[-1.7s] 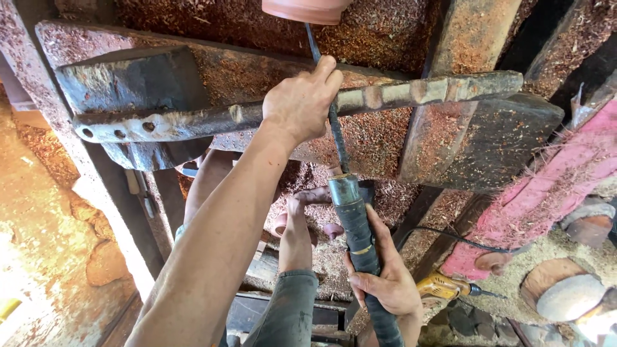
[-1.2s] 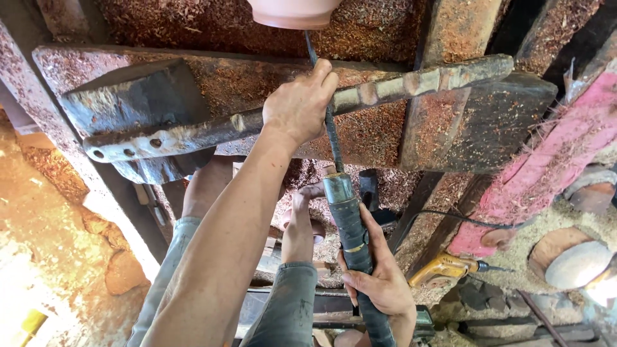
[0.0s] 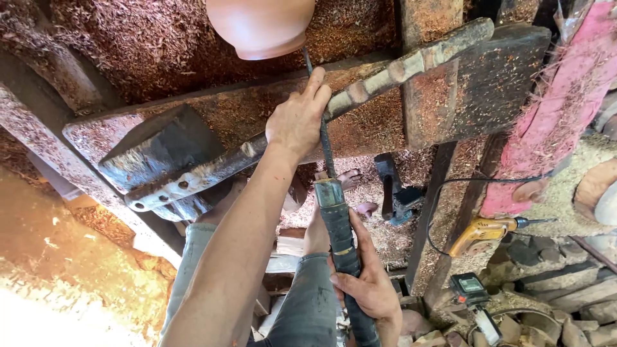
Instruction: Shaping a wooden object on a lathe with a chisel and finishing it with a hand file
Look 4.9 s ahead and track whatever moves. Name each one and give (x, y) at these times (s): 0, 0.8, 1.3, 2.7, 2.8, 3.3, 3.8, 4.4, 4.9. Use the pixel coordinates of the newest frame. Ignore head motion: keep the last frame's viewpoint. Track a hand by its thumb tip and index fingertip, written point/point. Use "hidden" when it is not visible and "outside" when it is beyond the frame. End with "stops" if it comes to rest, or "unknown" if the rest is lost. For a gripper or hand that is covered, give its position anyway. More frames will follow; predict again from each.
long chisel with black wrapped handle: (330, 194) (345, 192) (357, 187) (363, 184) (361, 184) (350, 187) (342, 189) (332, 191) (326, 191)
left hand: (305, 111)/(323, 98) (305, 122)/(319, 96) (310, 119)/(317, 100) (312, 121)/(317, 102) (311, 122)/(316, 100) (310, 122)/(317, 98) (309, 118)/(317, 98) (305, 110)/(322, 92) (302, 108)/(321, 93)
right hand: (331, 275)/(352, 211) (361, 269)/(370, 206) (382, 260)/(381, 196) (392, 253)/(388, 189) (390, 256)/(387, 190) (371, 262)/(376, 198) (358, 265)/(368, 203) (341, 272)/(356, 207) (327, 272)/(348, 209)

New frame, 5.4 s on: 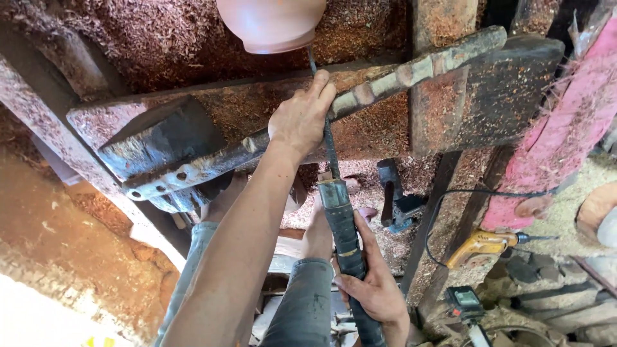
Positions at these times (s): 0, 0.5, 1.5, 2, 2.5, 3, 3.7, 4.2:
long chisel with black wrapped handle: (334, 195) (351, 194) (361, 188) (362, 188) (362, 185) (362, 185) (349, 189) (339, 190)
left hand: (311, 108)/(330, 94) (313, 118)/(325, 99) (316, 124)/(321, 99) (317, 124)/(321, 96) (317, 126)/(320, 96) (322, 130)/(320, 96) (314, 116)/(321, 96) (310, 108)/(323, 93)
right hand: (336, 276)/(357, 214) (367, 270)/(375, 208) (387, 258)/(387, 196) (388, 256)/(389, 196) (387, 253)/(388, 194) (387, 254)/(388, 194) (365, 266)/(375, 202) (346, 269)/(362, 208)

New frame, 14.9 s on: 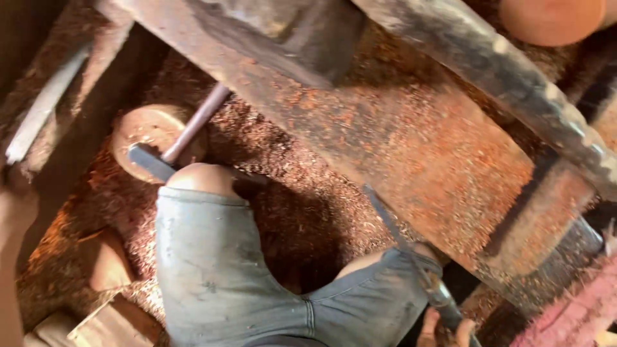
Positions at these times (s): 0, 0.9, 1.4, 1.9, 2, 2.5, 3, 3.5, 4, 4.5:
long chisel with black wrapped handle: (437, 292) (436, 266) (424, 267) (423, 277) (423, 275) (420, 275) (419, 275) (418, 278) (428, 269) (431, 270)
flat metal hand file: (43, 108) (344, 160) (343, 153) (328, 170) (335, 166) (337, 147) (342, 187) (323, 188) (369, 139) (323, 176)
left hand: (15, 164)/(11, 146) (319, 221)/(318, 182) (304, 185)/(324, 160) (292, 212)/(300, 190) (303, 209)/(312, 184) (350, 197)/(332, 169) (380, 229)/(354, 206) (318, 241)/(312, 208) (316, 172)/(337, 146) (293, 220)/(299, 195)
right hand: (433, 314)/(471, 320) (425, 274)/(454, 257) (413, 285)/(431, 279) (415, 290)/(430, 275) (415, 288)/(429, 273) (415, 289)/(429, 272) (423, 296)/(425, 263) (414, 295)/(435, 285) (430, 292)/(446, 264) (427, 287)/(439, 263)

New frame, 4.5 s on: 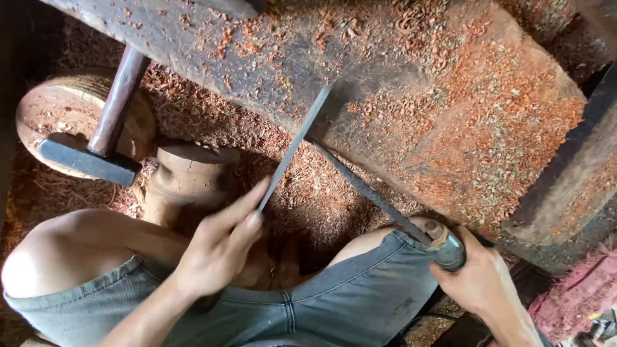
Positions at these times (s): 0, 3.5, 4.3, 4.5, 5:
long chisel with black wrapped handle: (439, 243) outside outside outside outside
left hand: (255, 219)/(264, 182) outside outside outside outside
right hand: (434, 264)/(448, 234) outside unknown

